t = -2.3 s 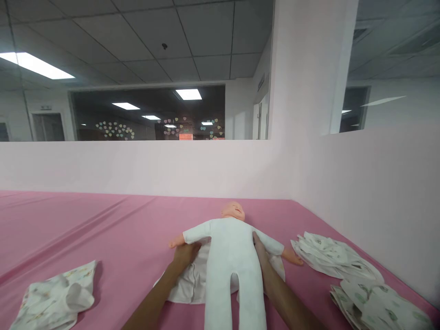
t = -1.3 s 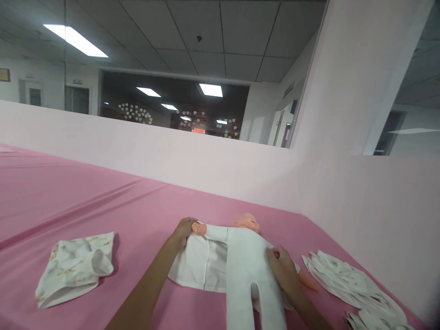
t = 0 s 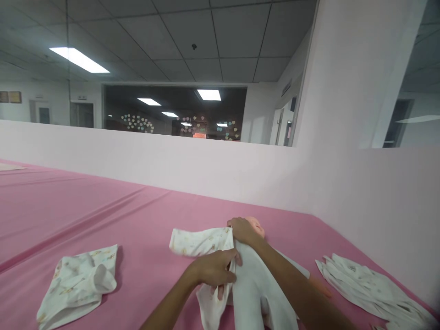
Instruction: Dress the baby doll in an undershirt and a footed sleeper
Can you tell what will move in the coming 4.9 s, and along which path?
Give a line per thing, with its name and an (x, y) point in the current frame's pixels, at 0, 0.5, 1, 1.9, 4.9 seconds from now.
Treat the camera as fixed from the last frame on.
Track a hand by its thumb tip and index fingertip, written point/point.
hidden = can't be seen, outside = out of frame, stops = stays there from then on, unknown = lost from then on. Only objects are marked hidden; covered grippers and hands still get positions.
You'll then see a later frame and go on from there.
baby doll with white cloth body: (253, 271) (260, 278) (261, 278) (255, 281) (252, 285)
white printed baby undershirt: (214, 252) (224, 262) (231, 253) hidden (274, 289)
left hand: (231, 280)/(241, 267) (243, 255)/(245, 244) (295, 273)/(301, 258) (287, 253)/(283, 248) (274, 258)/(272, 260)
right hand: (232, 230)/(230, 233) (246, 232)/(245, 237) (298, 301)/(299, 300) unknown

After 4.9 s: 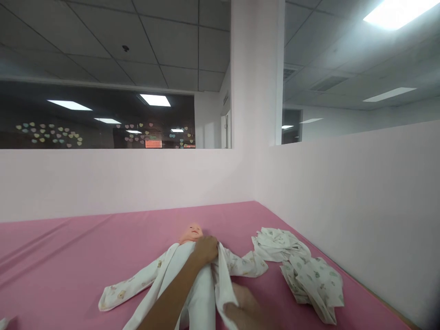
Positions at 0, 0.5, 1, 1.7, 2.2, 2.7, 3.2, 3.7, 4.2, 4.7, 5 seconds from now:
baby doll with white cloth body: (195, 277) (188, 289) stops
white printed baby undershirt: (217, 271) (216, 267) (213, 268) (177, 281) (176, 278) stops
left hand: (216, 245)/(215, 248) (182, 266)/(182, 257) (158, 294)/(148, 313) (178, 284)/(178, 283) unknown

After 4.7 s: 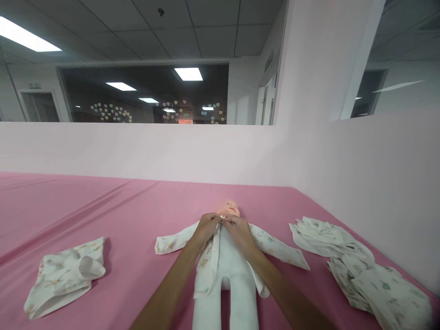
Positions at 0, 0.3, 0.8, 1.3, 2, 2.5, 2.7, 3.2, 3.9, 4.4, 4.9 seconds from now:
white printed baby undershirt: (217, 245) (218, 245) (220, 240) (223, 240) (223, 242) (222, 243) (222, 244) (221, 245) (226, 242) stops
left hand: (222, 217)/(223, 222) (225, 216)/(224, 221) (214, 234)/(214, 240) (220, 230)/(222, 235) (218, 235)/(220, 242) (221, 231)/(220, 242) (221, 231)/(219, 241) (219, 230)/(218, 239) (218, 253)/(219, 260) (225, 253)/(225, 266) (224, 257)/(221, 268)
right hand: (224, 219)/(219, 219) (227, 222)/(223, 217) (240, 239)/(237, 239) (234, 232)/(230, 232) (228, 237)/(222, 232) (227, 244)/(220, 234) (228, 243)/(224, 231) (227, 244)/(218, 234) (243, 254)/(241, 260) (235, 254)/(228, 247) (231, 269)/(222, 255)

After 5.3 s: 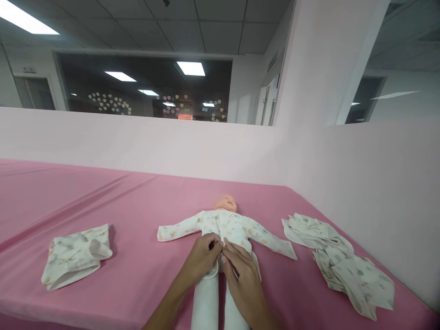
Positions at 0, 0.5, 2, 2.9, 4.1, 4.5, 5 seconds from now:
white printed baby undershirt: (224, 232) (224, 232) (229, 236) (226, 215) (250, 230) stops
white printed baby pants: (77, 255) (77, 255) (77, 255) (77, 255) (143, 233) (192, 271) (218, 277)
left hand: (221, 240)/(220, 251) (219, 240)/(217, 249) (188, 253)/(192, 259) (203, 221)/(204, 225) (136, 229)/(139, 229) (165, 253)/(163, 266) (203, 250)/(199, 228)

